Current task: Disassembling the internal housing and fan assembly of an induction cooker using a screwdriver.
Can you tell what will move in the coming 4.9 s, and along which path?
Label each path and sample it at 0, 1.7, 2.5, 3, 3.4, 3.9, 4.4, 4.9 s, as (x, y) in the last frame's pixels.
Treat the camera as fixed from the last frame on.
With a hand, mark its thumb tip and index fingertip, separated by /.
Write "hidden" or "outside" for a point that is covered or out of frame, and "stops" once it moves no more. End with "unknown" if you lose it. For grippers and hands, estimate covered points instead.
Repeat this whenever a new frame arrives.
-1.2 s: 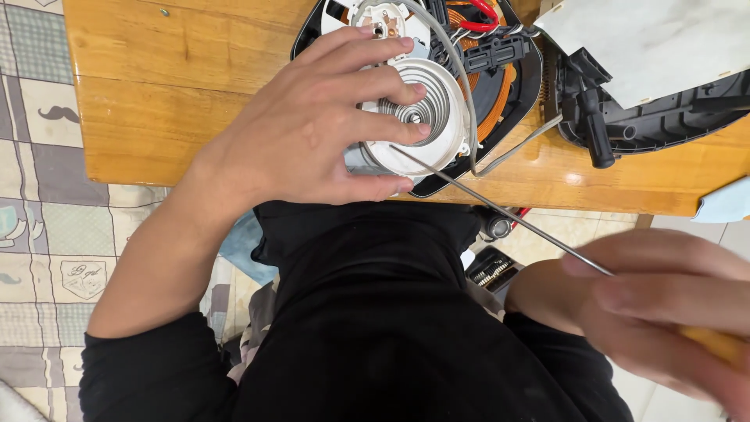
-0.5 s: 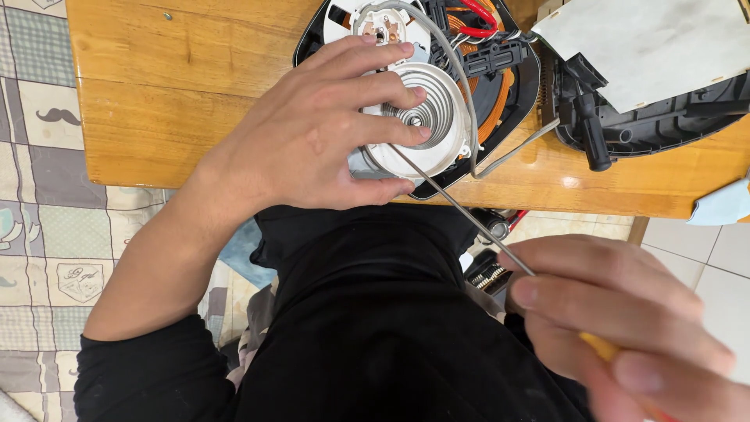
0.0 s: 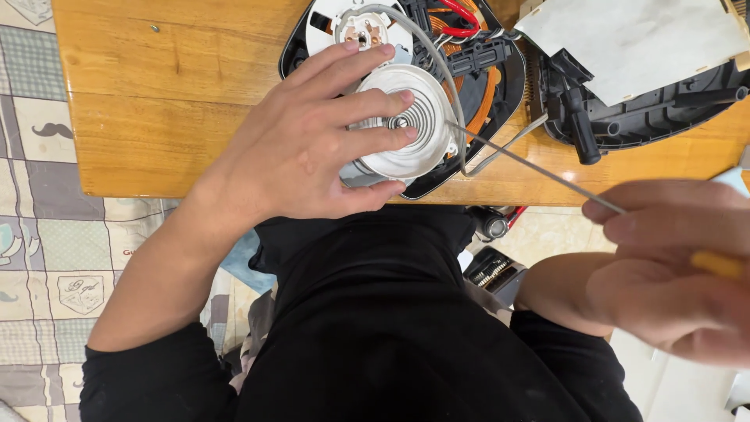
long screwdriver with yellow and red handle: (580, 191) (578, 175) (561, 184) (603, 20) (625, 78) (623, 103) (618, 142) (617, 150)
left hand: (406, 185)/(412, 140) (414, 181)/(422, 135) (416, 181)/(419, 135) (414, 181)/(415, 130) (418, 176)/(419, 128) (414, 178)/(416, 132) stops
right hand: outside/(636, 249) (743, 234)/(704, 232) (579, 292)/(555, 175) outside/(639, 49) outside/(654, 130) outside/(657, 143) outside/(666, 172) outside/(675, 181)

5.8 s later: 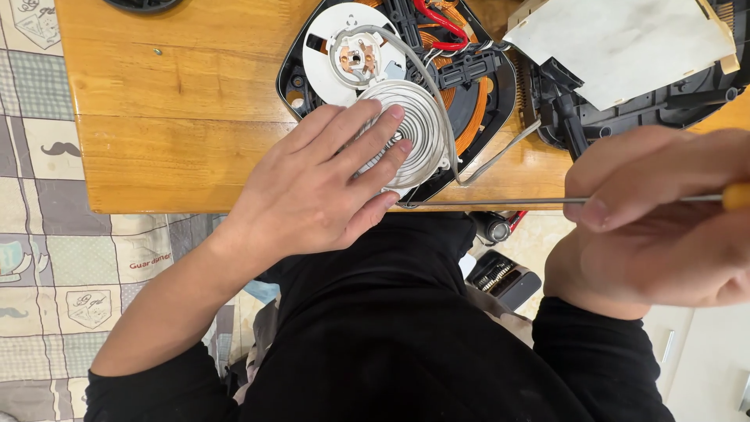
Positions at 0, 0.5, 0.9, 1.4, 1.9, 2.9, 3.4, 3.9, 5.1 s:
long screwdriver with yellow and red handle: (568, 200) (572, 183) (577, 182) (580, 184) (579, 183) (564, 186) (564, 182) (565, 170) (549, 175)
left hand: (400, 192)/(406, 146) (396, 193)/(400, 153) (394, 190)/(397, 152) (408, 164)/(396, 164) (403, 166)/(395, 166) (408, 161)/(400, 164) (409, 157)/(400, 167) (406, 161)/(399, 167) (391, 172)/(395, 161)
right hand: outside/(628, 200) (743, 167)/(616, 217) (745, 174)/(622, 218) (745, 177)/(619, 221) outside/(619, 221) (741, 228)/(687, 163) outside/(686, 166) outside/(583, 209) (603, 166)/(622, 198)

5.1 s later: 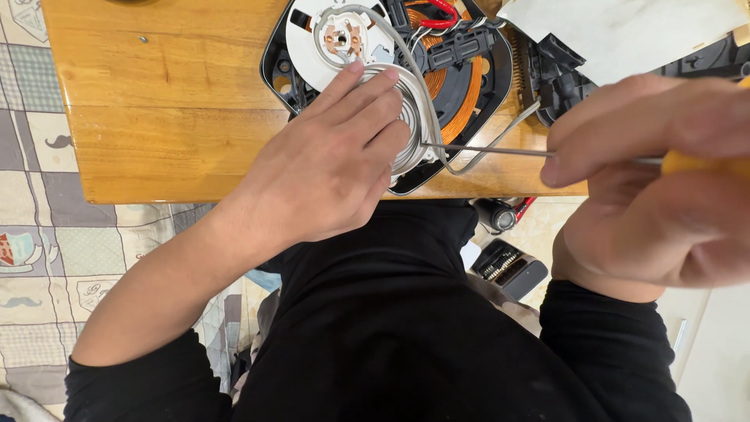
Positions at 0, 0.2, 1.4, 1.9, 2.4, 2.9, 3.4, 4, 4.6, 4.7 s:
long screwdriver with yellow and red handle: (545, 154) (525, 178) (581, 227) (568, 229) (561, 217) (572, 182) (579, 168) (581, 147) (586, 142) (588, 137)
left hand: (383, 156)/(387, 144) (384, 160)/(388, 147) (377, 157)/(387, 140) (360, 183)/(386, 139) (402, 139)/(389, 139) (391, 145)/(398, 145) (374, 149)/(392, 135) (371, 151)/(379, 101) (360, 149)/(352, 173) (364, 143)/(374, 152)
right hand: (603, 143)/(621, 175) (601, 182)/(571, 201) (588, 237)/(605, 226) (569, 255)/(587, 252) (563, 234)/(589, 232) (598, 206)/(609, 181) (634, 195)/(633, 170) (627, 169)/(639, 147) (631, 166)/(687, 125) (643, 163)/(654, 123)

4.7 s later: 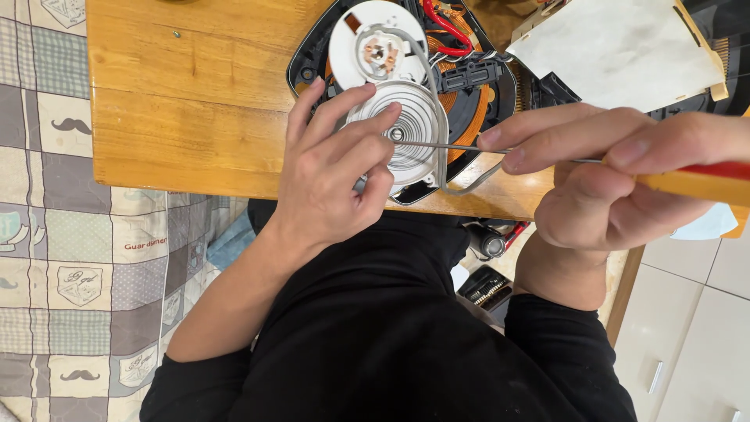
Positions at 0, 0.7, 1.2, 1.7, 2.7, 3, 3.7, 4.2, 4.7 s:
long screwdriver with yellow and red handle: (580, 162) (585, 161) (577, 156) (555, 159) (560, 62) (562, 44) (522, 37) (549, 46) (557, 60)
left hand: (374, 153)/(383, 163) (442, 186)/(401, 154) (439, 172)/(394, 163) (437, 171)/(411, 140) (430, 176)/(390, 167) (437, 173)/(392, 173) (424, 164)/(403, 172) (422, 168)/(402, 182) (405, 167)/(400, 189)
right hand: (625, 189)/(636, 154) (626, 179)/(638, 157) (608, 168)/(627, 148) (444, 138)/(444, 135) (479, 74)/(471, 55) (477, 59)/(471, 47) (495, 36)/(482, 31) (496, 53)/(488, 45) (498, 67)/(490, 60)

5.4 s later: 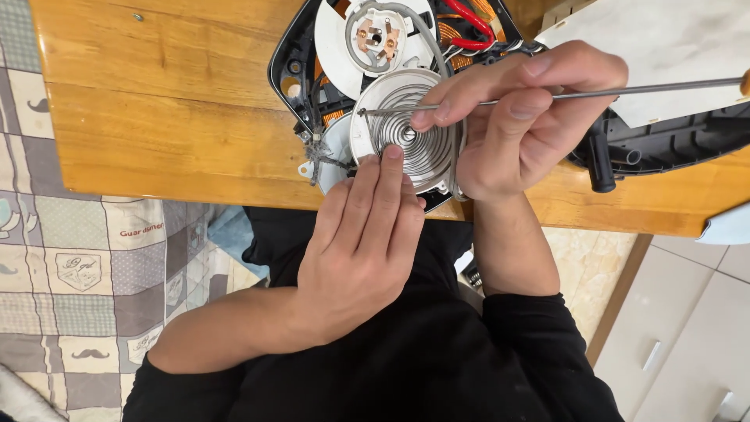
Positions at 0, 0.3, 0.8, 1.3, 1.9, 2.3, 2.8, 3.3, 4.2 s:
long screwdriver with yellow and red handle: (574, 94) (564, 103) (556, 131) (552, 159) (567, 128) (559, 106) (581, 198) (582, 162) (558, 192)
left hand: (418, 197)/(403, 192) (422, 199)/(406, 186) (419, 200)/(410, 190) (413, 223)/(411, 177) (415, 219)/(411, 172) (416, 212)/(410, 179) (416, 220)/(410, 167) (415, 217)/(412, 172) (416, 220)/(413, 166)
right hand: (546, 91)/(531, 78) (545, 96)/(530, 86) (518, 132)/(514, 123) (507, 159)/(508, 146) (510, 131)/(512, 115) (518, 110)/(510, 93) (502, 164)/(494, 155) (589, 159)/(574, 143) (479, 170)/(490, 162)

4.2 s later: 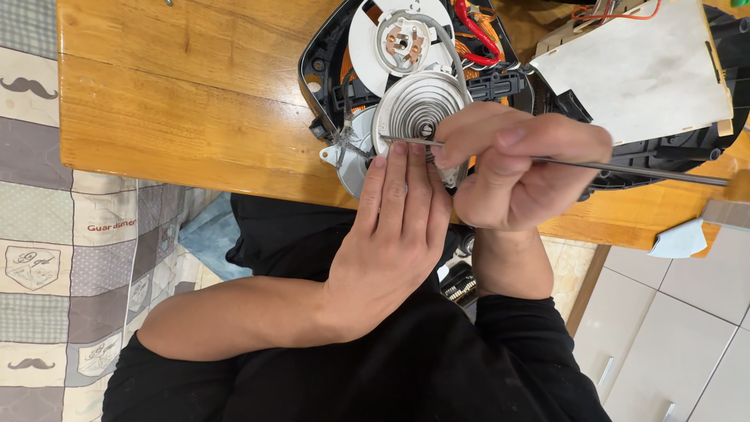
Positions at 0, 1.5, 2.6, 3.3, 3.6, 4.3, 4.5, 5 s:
long screwdriver with yellow and red handle: (580, 164) (616, 171) (606, 200) (607, 180) (602, 170) (617, 167) (617, 170) (613, 178)
left hand: (432, 206)/(430, 158) (428, 201)/(427, 163) (425, 194)/(432, 168) (443, 205)/(430, 172) (452, 208)/(431, 169) (446, 203)/(425, 171) (452, 195)/(423, 170) (445, 172)/(413, 171)
right hand: (516, 145)/(520, 142) (600, 162)/(595, 162) (503, 185)/(502, 181) (529, 168)/(536, 165) (547, 166)/(536, 157) (513, 155)/(537, 155) stops

